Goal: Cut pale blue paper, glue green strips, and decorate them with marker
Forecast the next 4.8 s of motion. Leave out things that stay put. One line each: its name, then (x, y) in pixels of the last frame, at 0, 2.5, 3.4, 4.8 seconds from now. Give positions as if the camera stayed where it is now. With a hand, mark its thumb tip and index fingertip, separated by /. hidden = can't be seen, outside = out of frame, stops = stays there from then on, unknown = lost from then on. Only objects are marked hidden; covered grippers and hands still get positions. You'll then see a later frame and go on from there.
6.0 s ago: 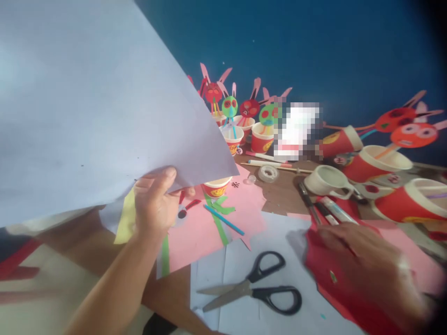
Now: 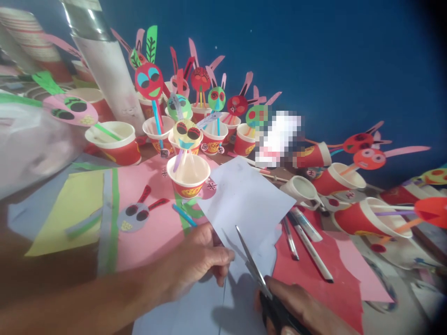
black-handled scissors: (265, 290) hidden (276, 299) (284, 312)
pale blue paper sheet: (246, 207) (240, 215) (242, 218) (249, 233)
left hand: (235, 257)/(228, 254) (225, 253)/(216, 261) (230, 256)/(225, 256) (223, 268)/(229, 262)

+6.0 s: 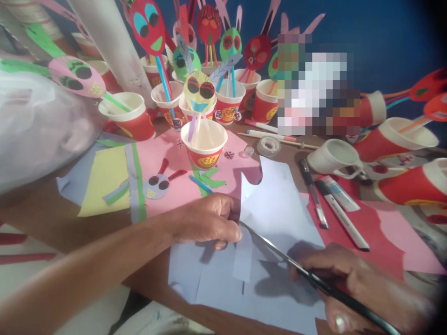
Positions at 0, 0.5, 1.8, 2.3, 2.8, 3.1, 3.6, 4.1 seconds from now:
black-handled scissors: (307, 274) (306, 278) (310, 221) (341, 194) (329, 206) (323, 212) stops
pale blue paper sheet: (274, 207) (276, 214) (283, 212) stops
small pale blue paper strip: (243, 258) (240, 262) (239, 250) (239, 244) (238, 251) (232, 253) (301, 254) (266, 247)
left hand: (239, 240)/(259, 244) (238, 245)/(260, 249) (235, 235)/(246, 235) (239, 233)/(248, 241) (236, 240)/(243, 246) (225, 239)/(233, 245) (246, 260)/(258, 254) (243, 255)/(249, 240)
right hand: (323, 331)/(291, 288) (321, 331)/(294, 300) (297, 238)/(300, 216) (339, 216)/(344, 191) unknown

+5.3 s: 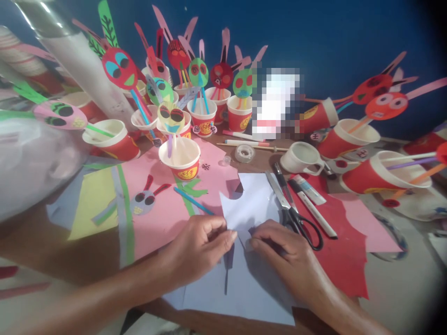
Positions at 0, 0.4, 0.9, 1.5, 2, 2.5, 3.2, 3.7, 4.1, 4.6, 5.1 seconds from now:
small pale blue paper strip: (244, 238) (248, 243) (241, 250) (241, 251) (243, 250) (243, 249) (243, 253) (241, 255) stops
left hand: (235, 236)/(220, 252) (247, 251)/(237, 268) (241, 255)/(234, 259) (236, 260)/(234, 266) (252, 259)/(237, 270) (255, 257)/(242, 274) (249, 251)/(242, 269) (246, 251)/(237, 263) (248, 247)/(240, 262) (248, 249)/(240, 265) (246, 252)/(240, 264)
right hand: (254, 239)/(254, 249) (252, 242)/(256, 251) (248, 255)/(258, 273) (250, 258)/(257, 275) (251, 259)/(259, 275) (252, 260)/(259, 276) (256, 253)/(262, 267) (253, 265)/(251, 268) (249, 263)/(247, 268) stops

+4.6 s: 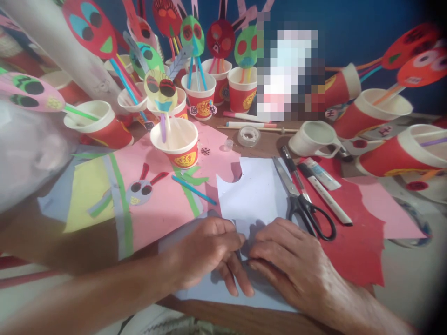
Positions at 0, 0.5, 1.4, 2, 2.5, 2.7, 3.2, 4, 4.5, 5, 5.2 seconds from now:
black-handled scissors: (298, 198) (298, 198) (298, 198) (298, 198) (298, 198) (298, 198) (298, 198) (293, 199) (312, 207) (287, 223) (290, 226)
left hand: (254, 239)/(245, 256) (252, 242)/(245, 255) (247, 239)/(244, 260) (248, 243)/(240, 254) (255, 245)/(240, 255) (250, 244)/(240, 260) (249, 243)/(240, 265) (245, 242)/(233, 259) (245, 245)/(234, 260) (244, 244)/(233, 258) (240, 247)/(238, 261)
right hand: (255, 257)/(255, 261) (255, 256)/(253, 262) (254, 258)/(253, 263) (260, 262)/(252, 264) (265, 266)/(251, 268) (265, 268)/(252, 269) (262, 269)/(250, 273) (299, 218)/(308, 204) (312, 223)/(309, 202) (272, 251)/(277, 221) (268, 244)/(274, 223)

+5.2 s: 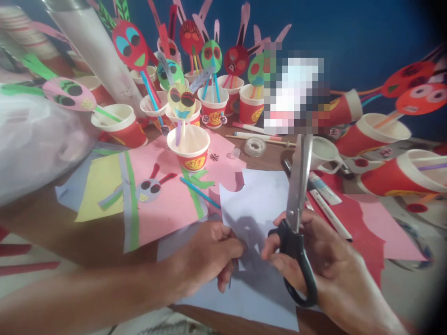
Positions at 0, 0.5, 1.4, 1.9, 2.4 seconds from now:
black-handled scissors: (293, 233) (267, 236) (298, 250) (309, 232) hidden
pale blue paper sheet: (257, 210) (257, 210) (257, 202) (260, 187) (261, 190)
small pale blue paper strip: (245, 250) (245, 250) (247, 242) (255, 215) (255, 226)
left hand: (242, 251)/(240, 264) (250, 253)/(242, 265) (243, 238)/(239, 260) (247, 211)/(244, 222) (260, 242)/(257, 258)
right hand: (270, 248)/(277, 229) (261, 248)/(260, 230) (312, 277)/(284, 259) (347, 272)/(298, 235) unknown

